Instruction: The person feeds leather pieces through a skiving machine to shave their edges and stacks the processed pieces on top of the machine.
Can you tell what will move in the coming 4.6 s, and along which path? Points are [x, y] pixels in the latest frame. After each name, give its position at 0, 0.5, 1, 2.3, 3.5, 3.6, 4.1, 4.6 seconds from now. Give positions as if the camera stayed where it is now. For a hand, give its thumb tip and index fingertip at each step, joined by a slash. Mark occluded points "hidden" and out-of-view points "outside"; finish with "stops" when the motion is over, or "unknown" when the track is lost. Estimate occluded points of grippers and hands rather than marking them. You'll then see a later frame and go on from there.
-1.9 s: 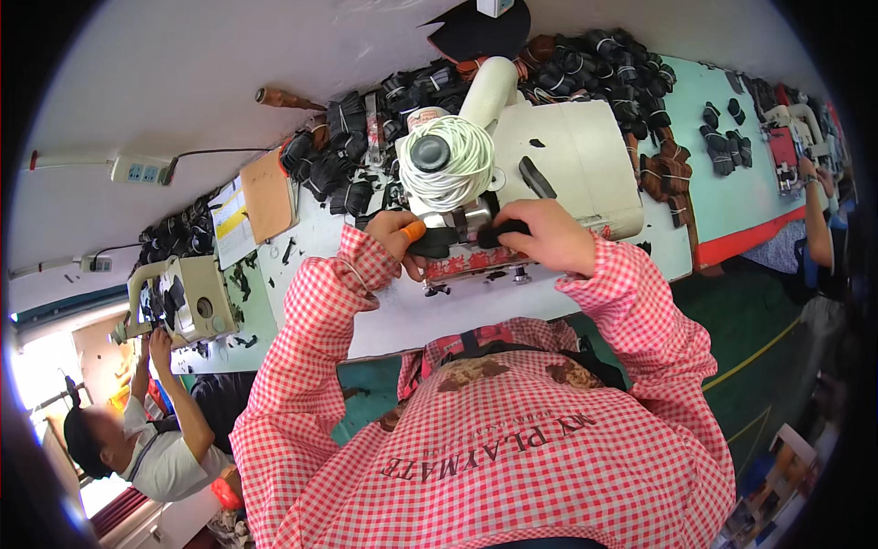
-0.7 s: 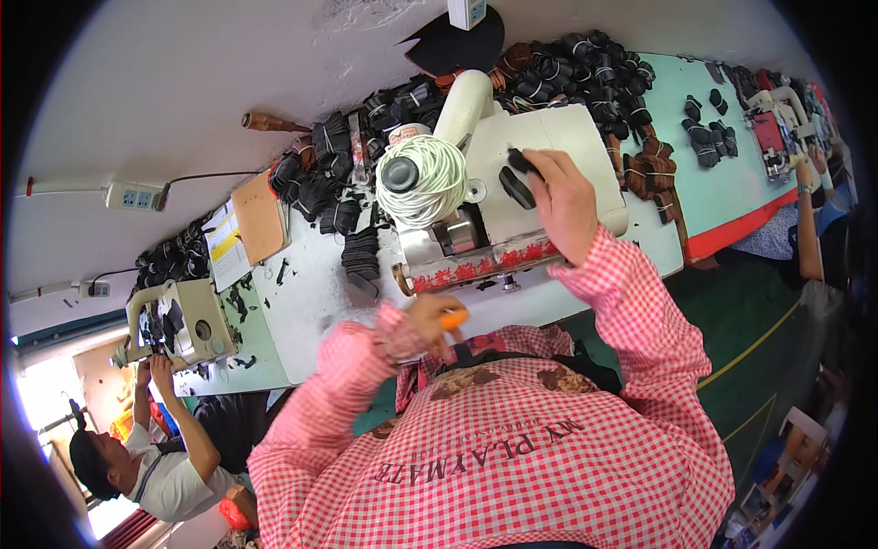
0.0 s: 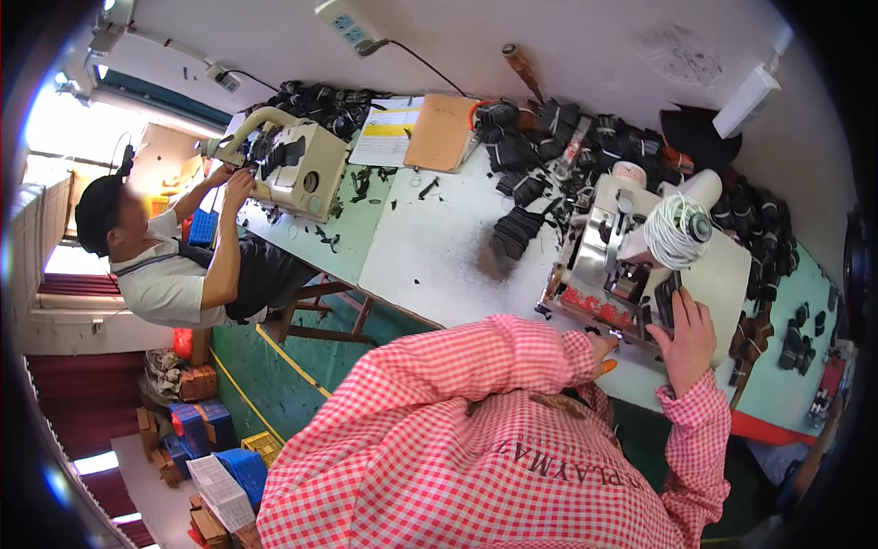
stack of black leather pieces: [668, 295] [657, 297] [670, 298] [584, 308] [548, 298] [563, 301] [585, 313] [579, 300]
left hand: [610, 362]/[606, 349] [630, 323]/[644, 309] [649, 310]/[669, 267] [589, 325]/[585, 314] [548, 309]/[555, 287] [550, 308]/[561, 289] [574, 327]/[584, 308] [579, 277]/[584, 294]
right hand: [655, 332]/[679, 294] [647, 333]/[665, 303] [668, 318]/[682, 297] [568, 301]/[576, 307] [584, 309]/[588, 307] [574, 324]/[593, 294] [593, 322]/[601, 307] [591, 297]/[588, 305]

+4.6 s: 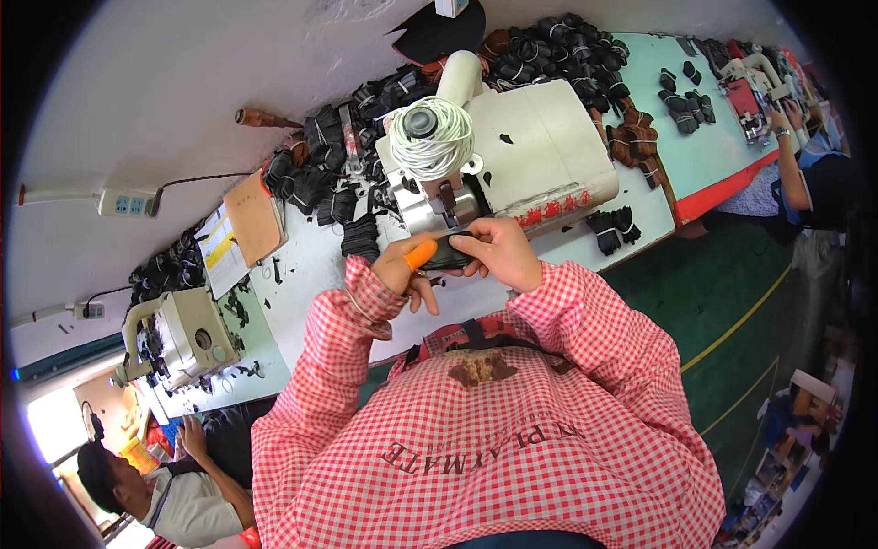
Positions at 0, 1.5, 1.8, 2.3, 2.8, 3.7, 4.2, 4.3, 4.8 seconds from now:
stack of black leather pieces: [447, 253] [460, 229] [452, 228] [455, 230] [453, 224] [459, 227] [481, 225] [466, 225] [513, 159]
left hand: [427, 238]/[450, 244] [427, 218]/[437, 224] [403, 224]/[414, 228] [425, 226]/[438, 223] [416, 223]/[431, 226] [429, 222]/[438, 224] [429, 219]/[437, 229] [435, 218]/[441, 232] [373, 251]/[380, 248]
right hand: [455, 242]/[461, 248] [484, 225]/[481, 214] [492, 225]/[489, 212] [473, 222]/[469, 210] [475, 219]/[471, 202] [476, 229]/[477, 214] [488, 230]/[482, 211] [477, 229]/[471, 212] [514, 187]/[520, 150]

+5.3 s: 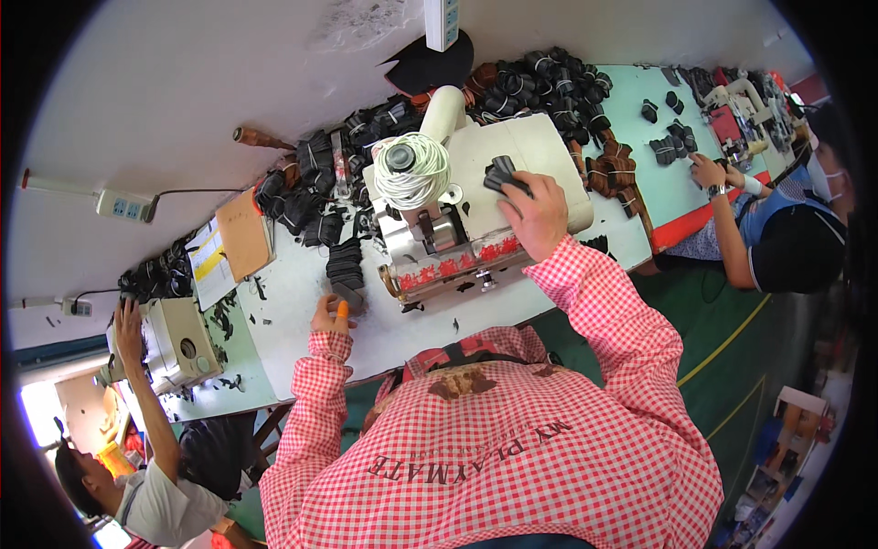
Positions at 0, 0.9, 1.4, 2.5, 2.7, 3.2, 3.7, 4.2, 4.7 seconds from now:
stack of black leather pieces: [505, 177] [526, 159] stops
stack of black leather pieces: [346, 274] [346, 274] [346, 274] [322, 296] [318, 296] [324, 313] [377, 321] [453, 257] [500, 209]
left hand: [343, 302]/[338, 295] [354, 300]/[329, 269] [353, 288]/[338, 270] [349, 303]/[356, 294] [346, 303]/[354, 289] [358, 318]/[365, 306] [373, 272]/[389, 284] [475, 268]/[470, 249] [489, 237]/[470, 176]
right hand: [515, 198]/[511, 183] [376, 336]/[367, 312] [364, 287]/[359, 268] [343, 296]/[334, 279] [341, 295]/[332, 281] [359, 311]/[347, 294] [402, 324]/[403, 311] [496, 301]/[494, 278] [510, 229]/[508, 205]

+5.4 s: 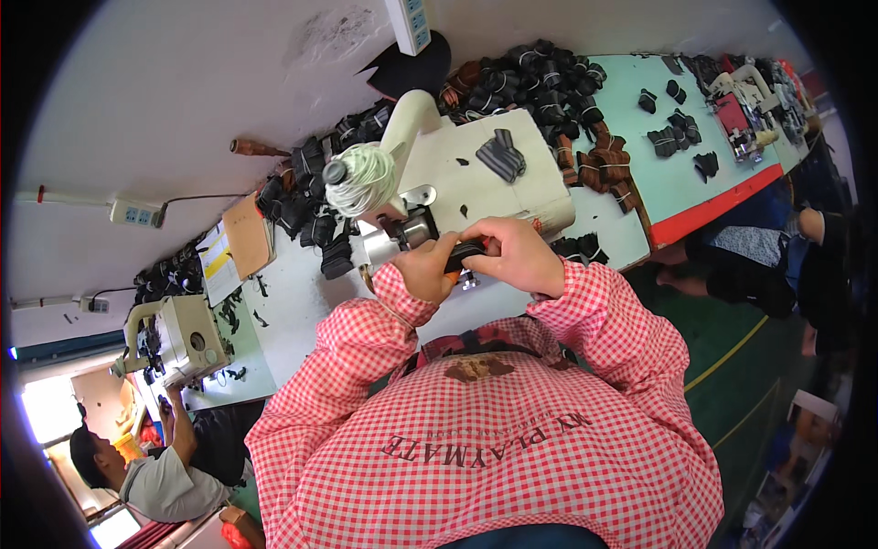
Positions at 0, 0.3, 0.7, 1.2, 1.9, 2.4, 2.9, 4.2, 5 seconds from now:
stack of black leather pieces: [465, 253] [427, 262] [409, 268] [400, 260] [401, 259] [403, 257] [416, 254] [425, 244] [483, 212]
left hand: [451, 268]/[456, 233] [425, 274]/[425, 247] [387, 256]/[410, 258] [377, 243]/[392, 251] [387, 246]/[400, 253] [381, 243]/[393, 252] [387, 237]/[400, 245] [385, 244]/[395, 243] [490, 224]/[461, 175]
right hand: [472, 266]/[465, 241] [430, 273]/[432, 242] [418, 262]/[424, 253] [434, 242]/[439, 227] [436, 242]/[434, 231] [445, 248]/[442, 236] [441, 248]/[436, 236] [440, 248]/[435, 229] [494, 227]/[499, 207]

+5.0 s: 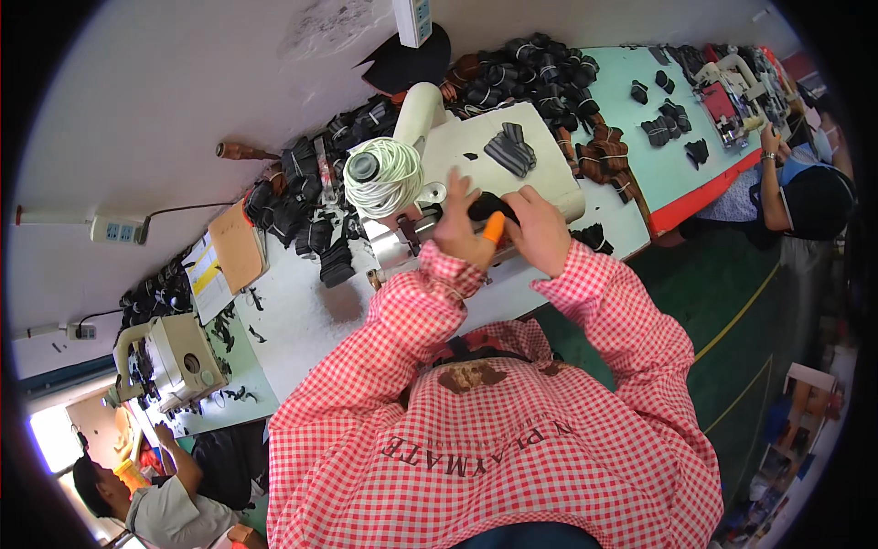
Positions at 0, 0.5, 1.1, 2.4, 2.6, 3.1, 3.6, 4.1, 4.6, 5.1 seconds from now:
stack of black leather pieces: [491, 209] [462, 266] [435, 275] [394, 263] [405, 262] [413, 256] [419, 257] [416, 248] [421, 249] [432, 251]
left hand: [499, 221]/[467, 172] [474, 272]/[465, 250] [441, 287]/[442, 263] [380, 248]/[393, 250] [385, 252]/[400, 257] [378, 249]/[389, 250] [391, 252]/[405, 255] [378, 252]/[392, 252] [381, 254]/[394, 256] [392, 253]/[400, 247]
right hand: [503, 224]/[507, 203] [462, 262]/[463, 241] [440, 274]/[441, 248] [450, 249]/[448, 239] [439, 248]/[435, 234] [450, 246]/[445, 233] [442, 252]/[438, 238] [444, 243]/[441, 229] [446, 247]/[439, 231] [445, 252]/[437, 238]

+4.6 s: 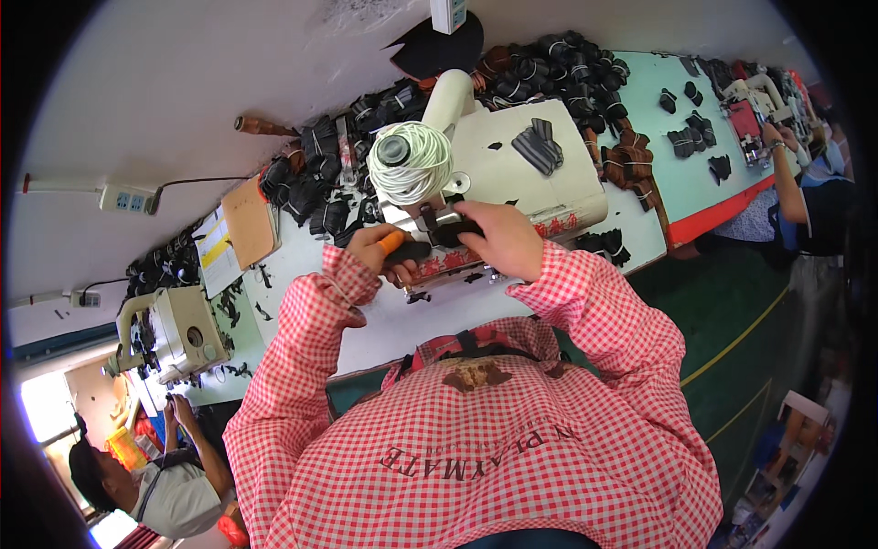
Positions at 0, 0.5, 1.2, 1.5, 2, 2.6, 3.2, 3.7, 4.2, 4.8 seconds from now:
stack of black leather pieces: [444, 237] [456, 240] [522, 157] [528, 163] [536, 165] [530, 159] stops
stack of black leather pieces: [352, 249] [352, 249] [352, 249] [352, 249] [352, 249] [354, 246] [389, 286] [410, 284] [413, 285] [422, 287]
left hand: [402, 237]/[414, 241] [413, 237]/[422, 233] [343, 261]/[334, 247] [346, 280]/[326, 255] [356, 275]/[333, 245] [359, 262]/[348, 241] [409, 297]/[393, 283] [435, 297]/[413, 284] [436, 296]/[410, 284] [439, 299]/[421, 291]
right hand: [469, 237]/[464, 220] [468, 242]/[461, 228] [522, 181]/[534, 145] [550, 132]/[566, 112] [547, 147]/[560, 119] [543, 177]/[541, 155] [423, 292]/[409, 271] [444, 299]/[431, 271] [446, 297]/[441, 271] [449, 312]/[445, 289]

